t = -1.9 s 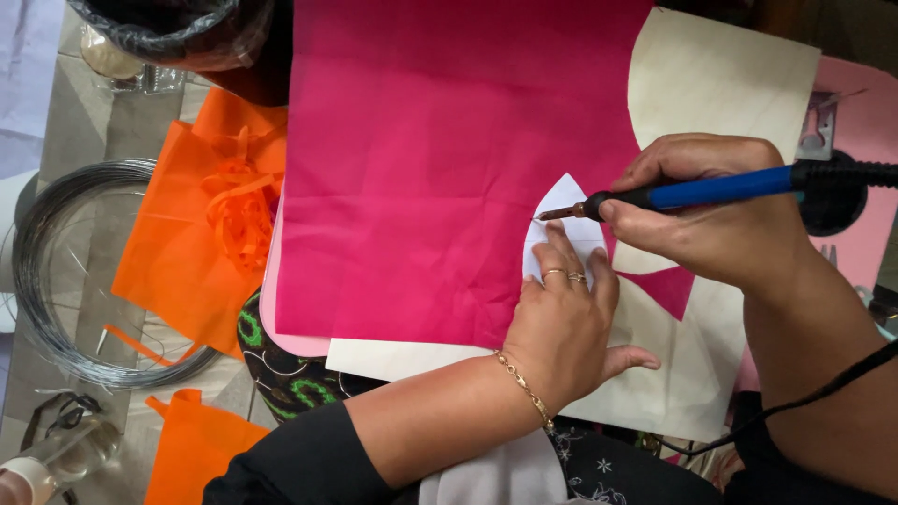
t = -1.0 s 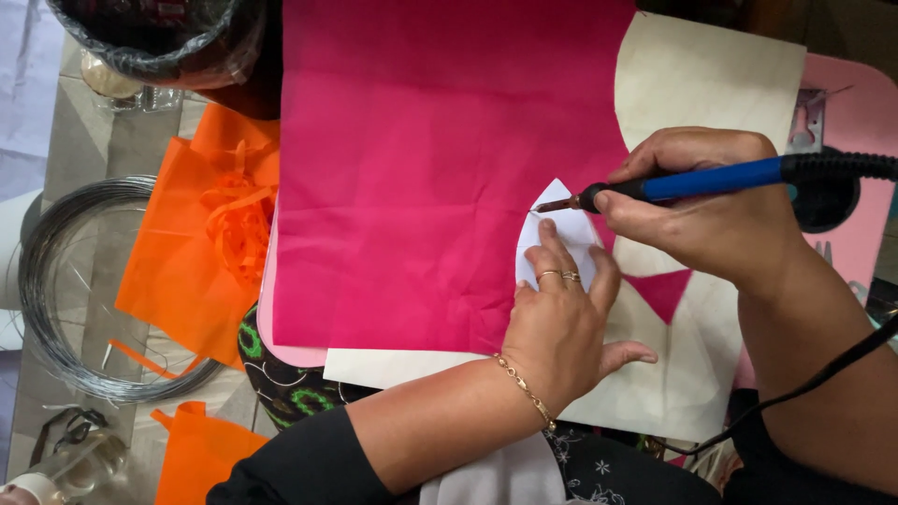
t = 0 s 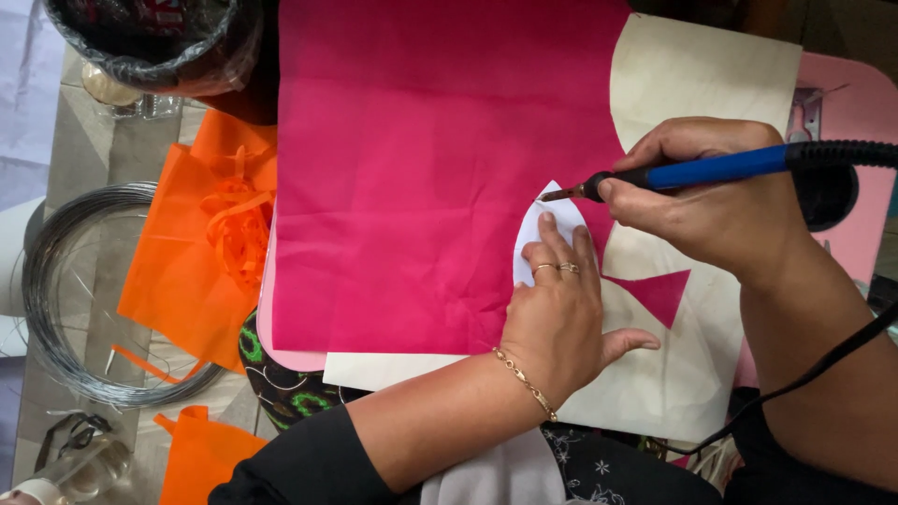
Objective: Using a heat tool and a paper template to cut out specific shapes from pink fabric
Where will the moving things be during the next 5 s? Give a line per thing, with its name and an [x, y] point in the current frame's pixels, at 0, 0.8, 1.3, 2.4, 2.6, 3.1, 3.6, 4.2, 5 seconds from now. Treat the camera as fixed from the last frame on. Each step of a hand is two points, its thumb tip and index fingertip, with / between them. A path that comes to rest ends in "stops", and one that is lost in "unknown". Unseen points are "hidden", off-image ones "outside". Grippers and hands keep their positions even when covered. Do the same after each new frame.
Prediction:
blue soldering iron: [683, 173] [685, 173] [691, 169] [700, 160] [700, 159] [704, 154] [712, 158] [723, 170] [745, 442]
white paper petal template: [549, 247] [546, 246] [547, 246] [545, 247] [545, 247] [545, 247] [545, 247] [545, 247] [559, 279]
left hand: [656, 342]/[578, 226] [658, 330]/[584, 218] [657, 326]/[583, 217] [656, 323]/[570, 211] [656, 322]/[570, 212] [658, 320]/[570, 212] [659, 316]/[568, 202] [634, 290]/[570, 206] [521, 222]/[547, 231]
right hand: [604, 181]/[623, 176] [608, 178]/[625, 176] [613, 174]/[630, 172] [622, 162]/[641, 160] [621, 160]/[643, 158] [624, 157]/[644, 155] [628, 162]/[650, 156] [639, 175]/[660, 167] [647, 380]/[683, 385]

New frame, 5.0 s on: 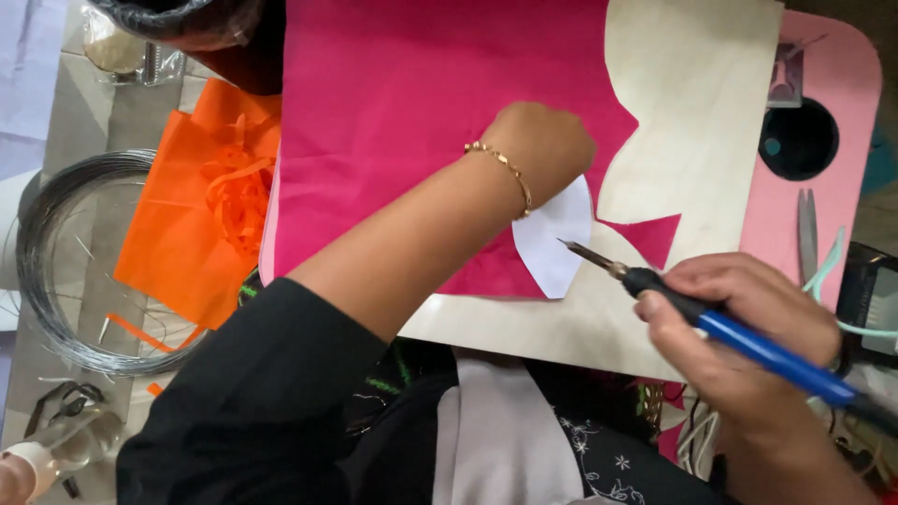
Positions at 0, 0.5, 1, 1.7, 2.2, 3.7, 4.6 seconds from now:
blue soldering iron: [730, 334] [599, 310] [577, 295] [572, 291] [569, 287] [569, 309] [589, 323]
left hand: [516, 172]/[541, 180] [531, 154]/[551, 166] [546, 160]/[560, 171] [547, 168]/[558, 175] [550, 165]/[563, 174] [545, 171]/[556, 183] [545, 187]/[548, 193]
right hand: [638, 288]/[671, 289] [554, 258]/[576, 272] [537, 246]/[552, 258] [533, 244]/[549, 253] [531, 245]/[544, 249] [525, 264]/[538, 274] [538, 279]/[555, 288]

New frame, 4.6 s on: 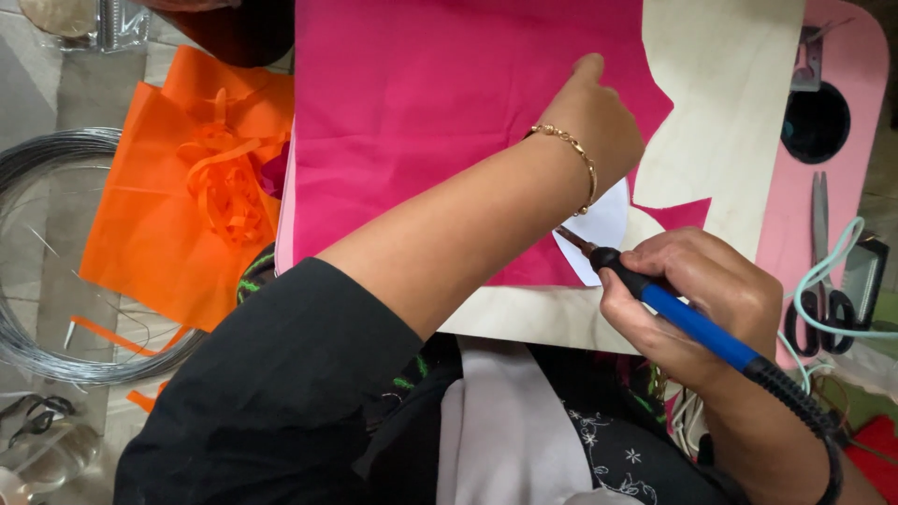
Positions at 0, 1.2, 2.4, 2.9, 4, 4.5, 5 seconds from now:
blue soldering iron: [671, 309] [696, 320] [713, 329] [719, 331] [718, 330] [721, 336] [723, 342]
left hand: [582, 167]/[583, 173] [566, 185]/[571, 185] [559, 206]/[563, 193] [552, 221]/[567, 184] stops
right hand: [608, 264]/[631, 273] [625, 283]/[650, 286] [639, 297]/[664, 294] [644, 296]/[666, 294] [645, 297]/[669, 295] [647, 300]/[672, 298] [648, 310]/[676, 305]

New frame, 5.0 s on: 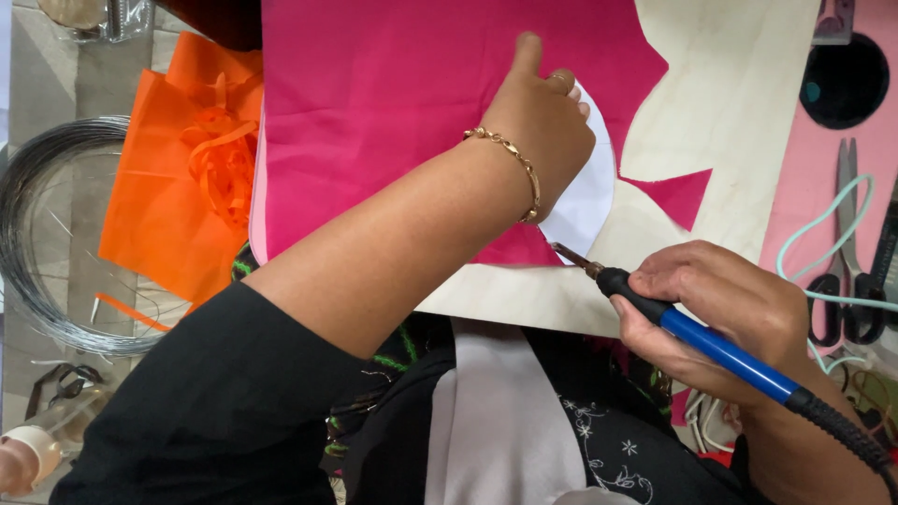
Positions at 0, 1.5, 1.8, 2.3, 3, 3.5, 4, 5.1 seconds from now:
blue soldering iron: [688, 330] [701, 356] [703, 360] [708, 368] [802, 349] [853, 205] [630, 180] [648, 188]
white paper petal template: [579, 185] [581, 182] [580, 182] [580, 180] [575, 173] [576, 173] [565, 168] [561, 185]
large pink fabric sheet: [435, 74] [435, 74] [435, 74] [435, 74] [435, 74] [435, 74] [435, 74] [426, 42]
left hand: [530, 205]/[551, 157] [526, 201]/[553, 149] [525, 202]/[549, 153] [524, 199]/[550, 150] [535, 194]/[575, 114] [517, 247]/[524, 166] [509, 261]/[502, 237] [528, 161]/[541, 77]
right hand: [611, 294]/[639, 289] [627, 315]/[652, 317] [631, 319]/[656, 321] [634, 325]/[659, 328] [739, 274]/[782, 282] [842, 145]/[864, 139] [552, 213]/[611, 142] [579, 222]/[628, 157]

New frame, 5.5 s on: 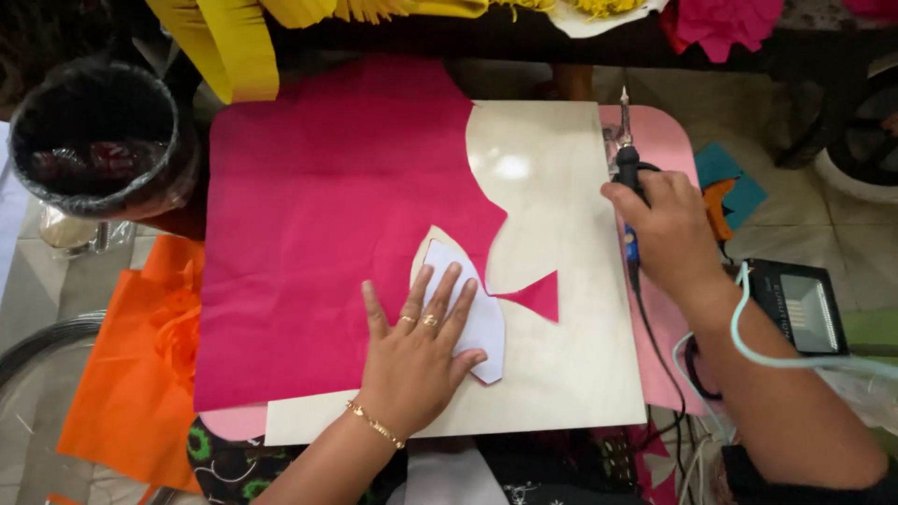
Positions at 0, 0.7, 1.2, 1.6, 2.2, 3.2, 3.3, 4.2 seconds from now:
white paper petal template: [463, 309] [463, 309] [476, 339] [527, 388] [472, 391] [404, 372] [406, 383] [482, 342]
large pink fabric sheet: [344, 231] [341, 233] [334, 232] [331, 236] [331, 236] [331, 236] [331, 236] [315, 280]
pink fabric petal cutout: hidden hidden hidden [521, 392] [470, 357] outside outside hidden
left hand: [485, 354]/[475, 283] [397, 347]/[372, 289] [392, 338]/[369, 287] [395, 356]/[369, 309] [427, 373]/[412, 374] [354, 336]/[356, 339] [357, 348]/[354, 346] [397, 314]/[387, 264]
right hand: [638, 205]/[609, 189] [625, 217]/[621, 182] [475, 471]/[461, 393] [561, 408]/[574, 393] [520, 355]/[538, 350] outside [688, 12]/outside [536, 378]/[534, 386]

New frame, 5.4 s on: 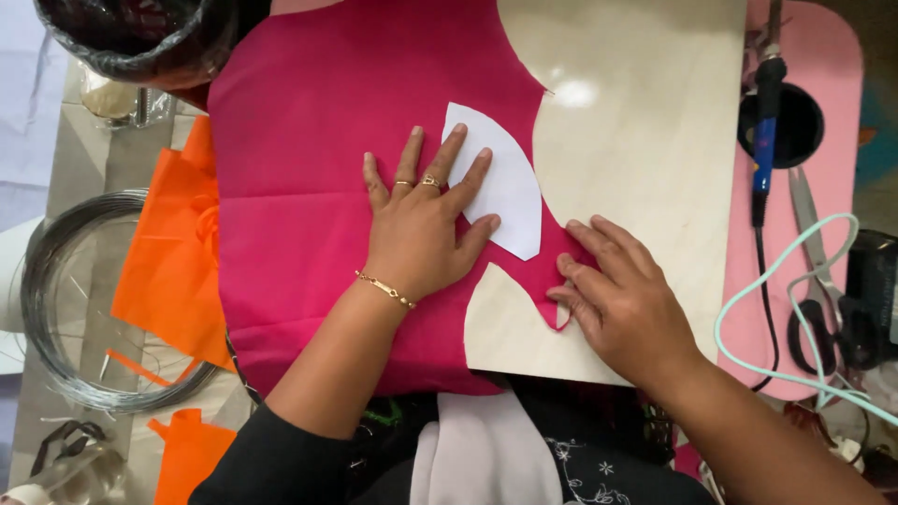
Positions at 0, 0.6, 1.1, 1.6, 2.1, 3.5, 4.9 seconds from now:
blue soldering iron: [766, 123] [766, 123] [766, 123] [766, 123] [766, 123] [766, 123] [801, 122]
white paper petal template: [494, 180] [495, 188] [497, 190] [496, 194] [501, 196] [499, 201] [501, 206]
left hand: [491, 222]/[487, 157] [498, 238]/[494, 166] [499, 240]/[493, 174] [497, 242]/[493, 177] [502, 244]/[496, 179] stops
right hand: [546, 291]/[556, 260] [549, 291]/[558, 262] [563, 283]/[576, 239] [774, 171]/[809, 145] [624, 259]/[619, 223] [637, 227]/[618, 200] [811, 124]/[780, 110]

